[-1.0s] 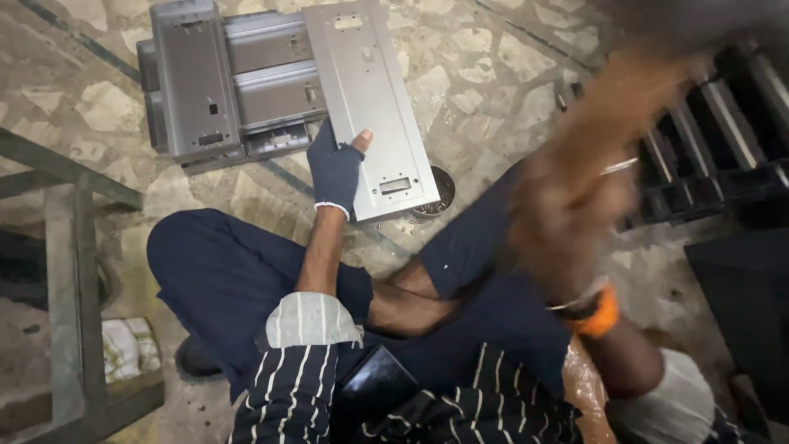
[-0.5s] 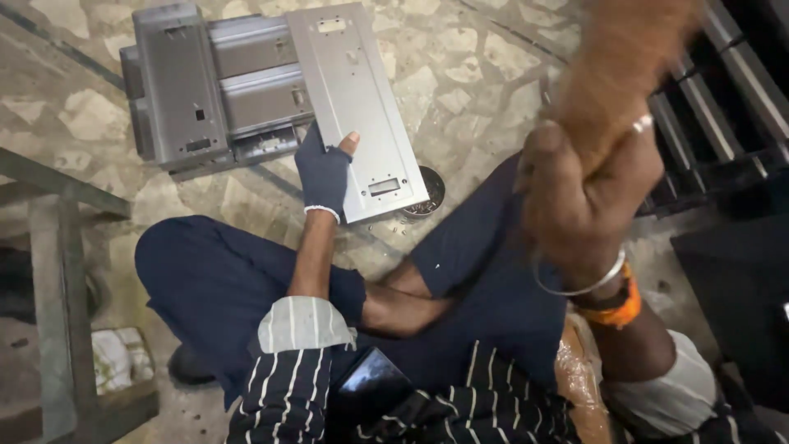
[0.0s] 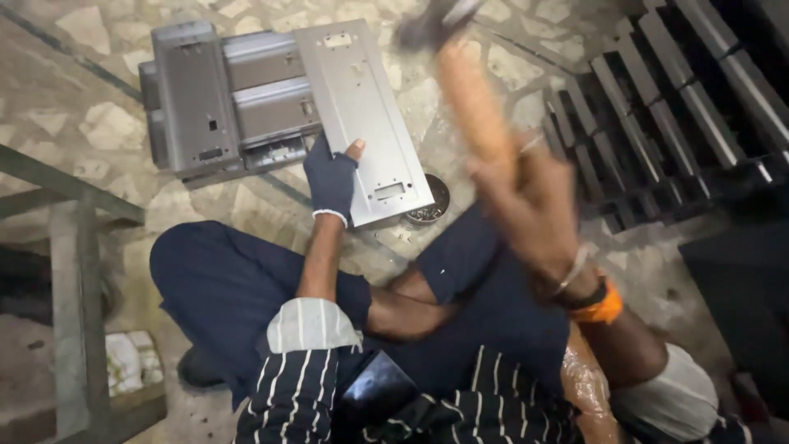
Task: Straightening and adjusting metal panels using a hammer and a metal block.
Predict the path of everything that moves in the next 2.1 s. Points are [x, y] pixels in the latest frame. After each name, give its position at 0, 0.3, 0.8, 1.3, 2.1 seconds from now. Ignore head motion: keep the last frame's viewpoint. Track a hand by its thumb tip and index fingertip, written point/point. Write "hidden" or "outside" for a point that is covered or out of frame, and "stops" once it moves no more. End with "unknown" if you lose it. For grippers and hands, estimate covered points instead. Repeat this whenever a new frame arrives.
wooden-handled hammer: [472, 101] [447, 159] [600, 86] [439, 153] [452, 129]
right hand: [473, 165]/[486, 151] [443, 210]/[452, 184] [536, 131]/[542, 111] [442, 186]/[448, 195] [427, 133]/[429, 119]

